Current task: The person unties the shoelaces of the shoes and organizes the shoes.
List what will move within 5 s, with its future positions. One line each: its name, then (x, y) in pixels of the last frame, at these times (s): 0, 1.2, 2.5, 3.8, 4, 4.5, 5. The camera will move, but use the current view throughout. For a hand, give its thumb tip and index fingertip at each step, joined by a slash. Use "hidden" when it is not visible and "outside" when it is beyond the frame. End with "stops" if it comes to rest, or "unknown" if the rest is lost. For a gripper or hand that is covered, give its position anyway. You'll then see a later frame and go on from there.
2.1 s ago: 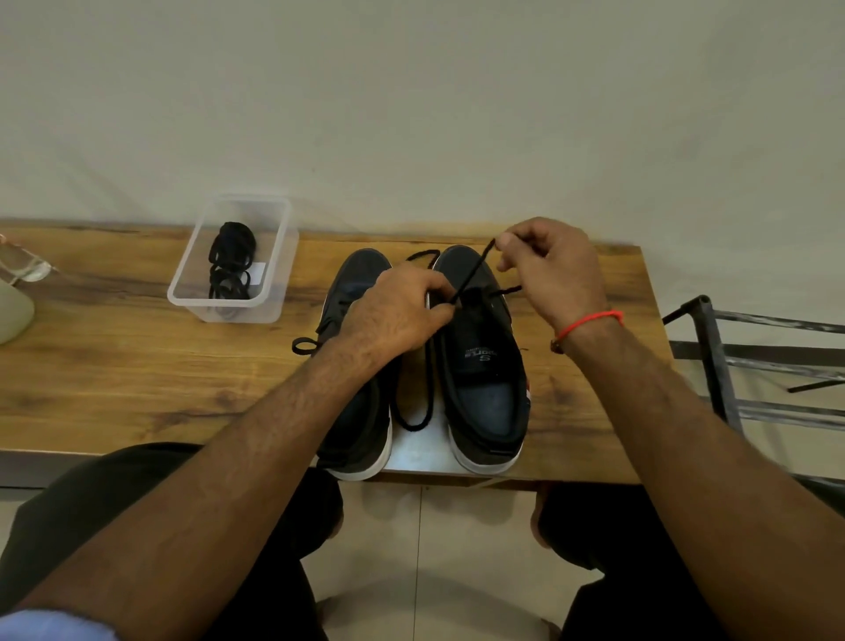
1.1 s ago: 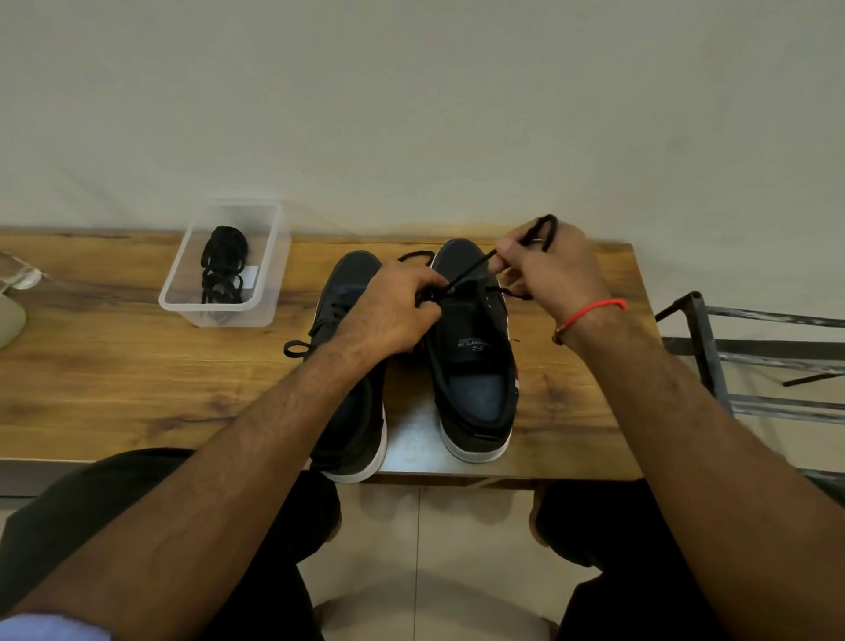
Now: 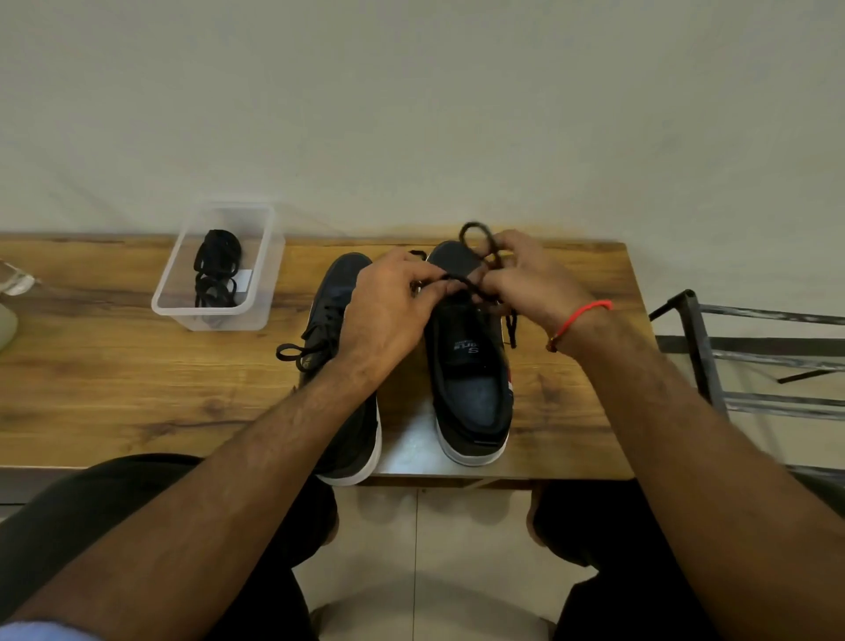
black shoelace: (478, 271) (513, 334) (433, 299) (409, 295) (393, 264) (432, 304) (393, 278)
left hand: (453, 281)/(450, 274) (457, 298)/(425, 286) (424, 291)/(431, 300) (385, 249)/(401, 263) (316, 212)/(330, 218) (442, 306)/(435, 290) (324, 226)/(339, 233)
right hand: (479, 281)/(472, 256) (488, 238)/(481, 243) (443, 297)/(437, 300) (451, 308)/(452, 274) (460, 311)/(446, 285) (458, 312)/(446, 283) (460, 307)/(448, 276)

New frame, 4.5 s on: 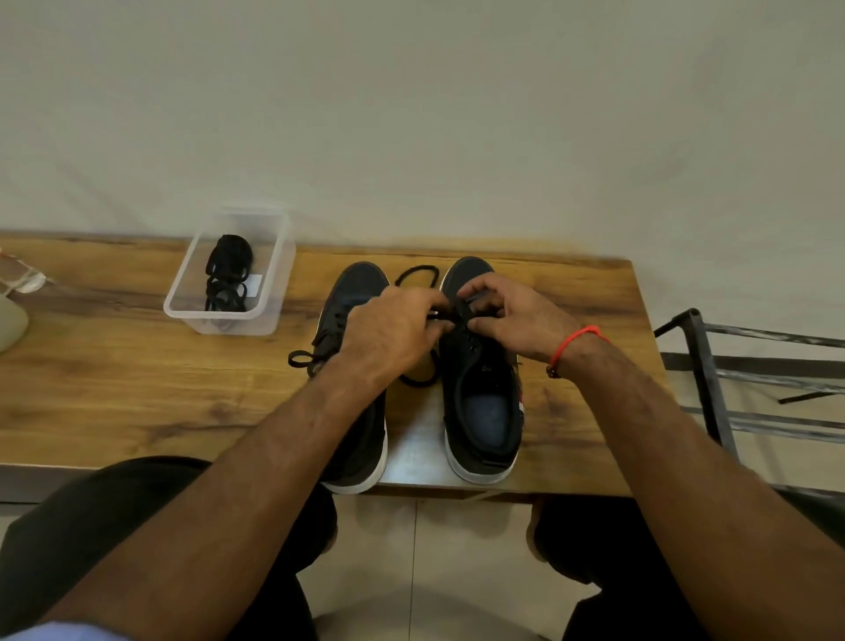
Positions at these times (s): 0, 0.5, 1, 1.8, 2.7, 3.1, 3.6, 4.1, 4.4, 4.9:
black shoelace: (442, 315) (406, 289) (422, 302) (433, 337) (425, 309) (432, 308) (466, 310) (437, 282) (433, 366) (487, 319)
left hand: (452, 318)/(446, 301) (341, 235)/(355, 243) (449, 339)/(421, 365) (431, 261)/(439, 256) (446, 228)/(437, 214) (436, 233)/(454, 230) (438, 260)/(444, 269) (395, 208)/(408, 185) (446, 231)/(461, 256) (490, 311)/(489, 302)
right hand: (468, 323)/(457, 295) (470, 319)/(459, 288) (467, 322)/(458, 289) (472, 324)/(456, 293) (442, 268)/(435, 277) (474, 235)/(451, 282) (531, 220)/(504, 232) (464, 262)/(452, 278) (487, 312)/(505, 309) (517, 323)/(498, 327)

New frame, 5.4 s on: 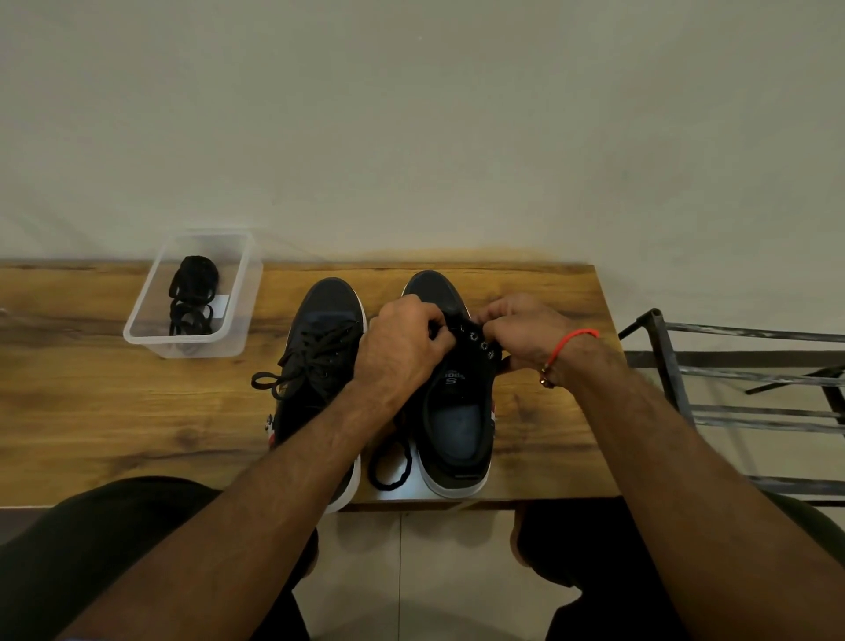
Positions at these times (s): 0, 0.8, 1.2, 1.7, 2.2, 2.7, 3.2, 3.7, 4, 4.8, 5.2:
black shoelace: (456, 330) (460, 326) (462, 330) (483, 300) (482, 296) (527, 304) (500, 313) (472, 292) (495, 279) (530, 310) (501, 282)
left hand: (451, 324)/(444, 322) (455, 321)/(452, 314) (450, 325)/(445, 315) (475, 319)/(473, 306) (473, 293)/(468, 264) (452, 345)/(459, 296) (474, 343)/(479, 324) (453, 268)/(457, 256) (455, 313)/(448, 287) (435, 331)/(431, 329) (418, 343)/(422, 334)
right hand: (485, 340)/(461, 338) (472, 321)/(461, 323) (469, 322)/(467, 334) (501, 247)/(504, 252) (470, 292)/(464, 307) (580, 216)/(565, 218) (486, 244)/(467, 238) (458, 305)/(444, 312) (494, 252)/(477, 254) (534, 260)/(533, 270) (509, 253)/(508, 256)

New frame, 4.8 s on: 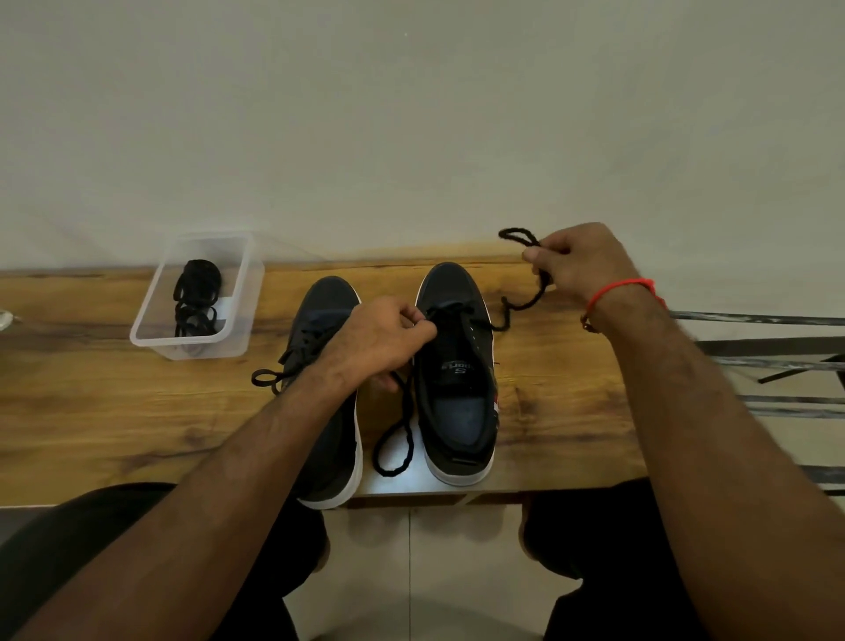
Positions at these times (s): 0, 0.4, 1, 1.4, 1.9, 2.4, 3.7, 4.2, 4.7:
black shoelace: (526, 301) (494, 274) (499, 278) (536, 321) (426, 329) (427, 330) (391, 331) (392, 312) (404, 351)
left hand: (431, 325)/(427, 323) (414, 337)/(419, 329) (414, 332)/(424, 332) (414, 331)/(422, 329) (413, 332)/(422, 332) (414, 331)/(422, 328) (328, 239)/(332, 262) (371, 271)/(362, 265) (397, 326)/(373, 319)
right hand: (528, 251)/(528, 262) (501, 245)/(501, 247) (489, 213)/(484, 242) (494, 238)/(509, 242) (437, 331)/(440, 331) (434, 330)/(437, 329) (452, 332)/(467, 295) stops

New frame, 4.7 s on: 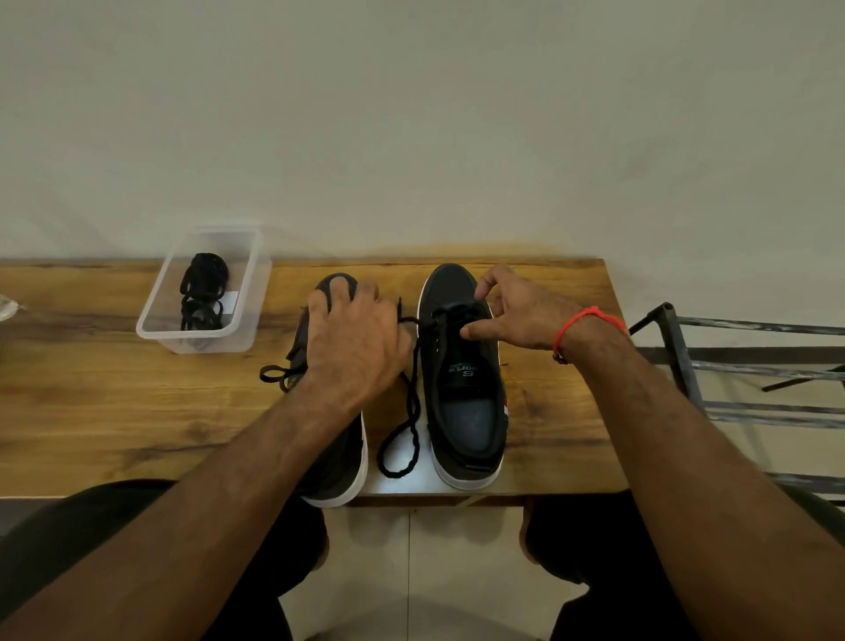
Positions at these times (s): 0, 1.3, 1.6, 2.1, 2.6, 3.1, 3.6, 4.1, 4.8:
black shoelace: (412, 350) (415, 263) (399, 268) (414, 262) (425, 264) (422, 277) (421, 296) (426, 289) (431, 342)
left hand: (406, 325)/(382, 317) (430, 264)/(431, 266) (388, 263)/(396, 248) (414, 239)/(426, 227) (404, 220)/(413, 247) (412, 235)/(432, 268) (445, 284)/(448, 270) (418, 246)/(445, 283) (450, 269)/(442, 303)
right hand: (462, 328)/(477, 296) (437, 289)/(437, 284) (441, 298)/(443, 285) (434, 314)/(422, 306) (448, 236)/(444, 240) (439, 259)/(430, 257) (449, 236)/(427, 268) (433, 279)/(423, 276) (455, 328)/(481, 330)

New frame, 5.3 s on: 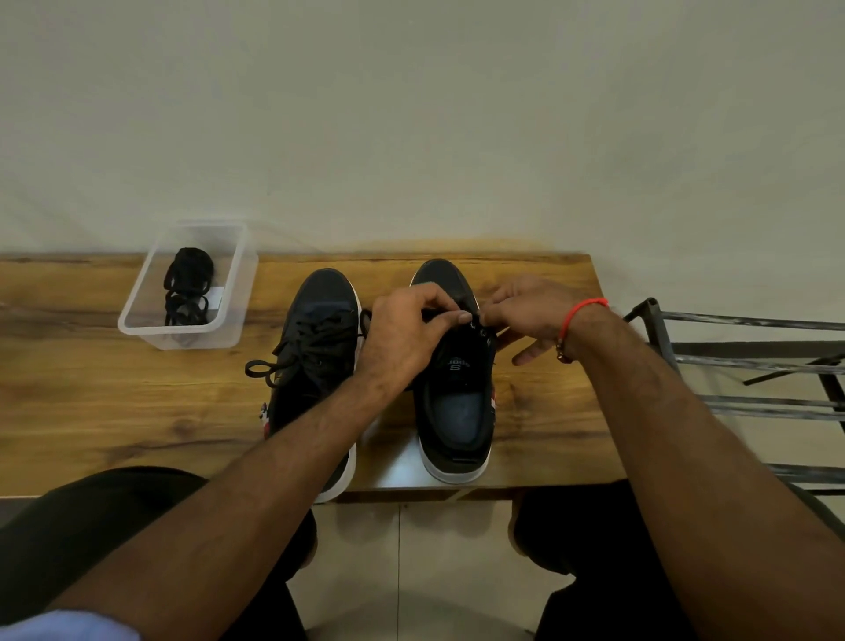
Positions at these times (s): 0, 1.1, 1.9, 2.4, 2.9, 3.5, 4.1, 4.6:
black shoelace: (462, 317) (463, 314) (483, 261) (526, 309) (480, 312) (507, 266) (506, 260) (502, 238)
left hand: (465, 314)/(460, 310) (459, 312)/(453, 302) (472, 290)/(449, 256) (460, 334)/(446, 307) (411, 342)/(409, 343) (412, 343)/(405, 346) (381, 219)/(371, 259) (364, 161)/(388, 148)
right hand: (484, 317)/(475, 327) (475, 304)/(477, 313) (473, 279)/(473, 293) (551, 217)/(539, 223) (477, 304)/(499, 328) (549, 197)/(547, 210) (572, 160)/(563, 180) (548, 145)/(538, 160)

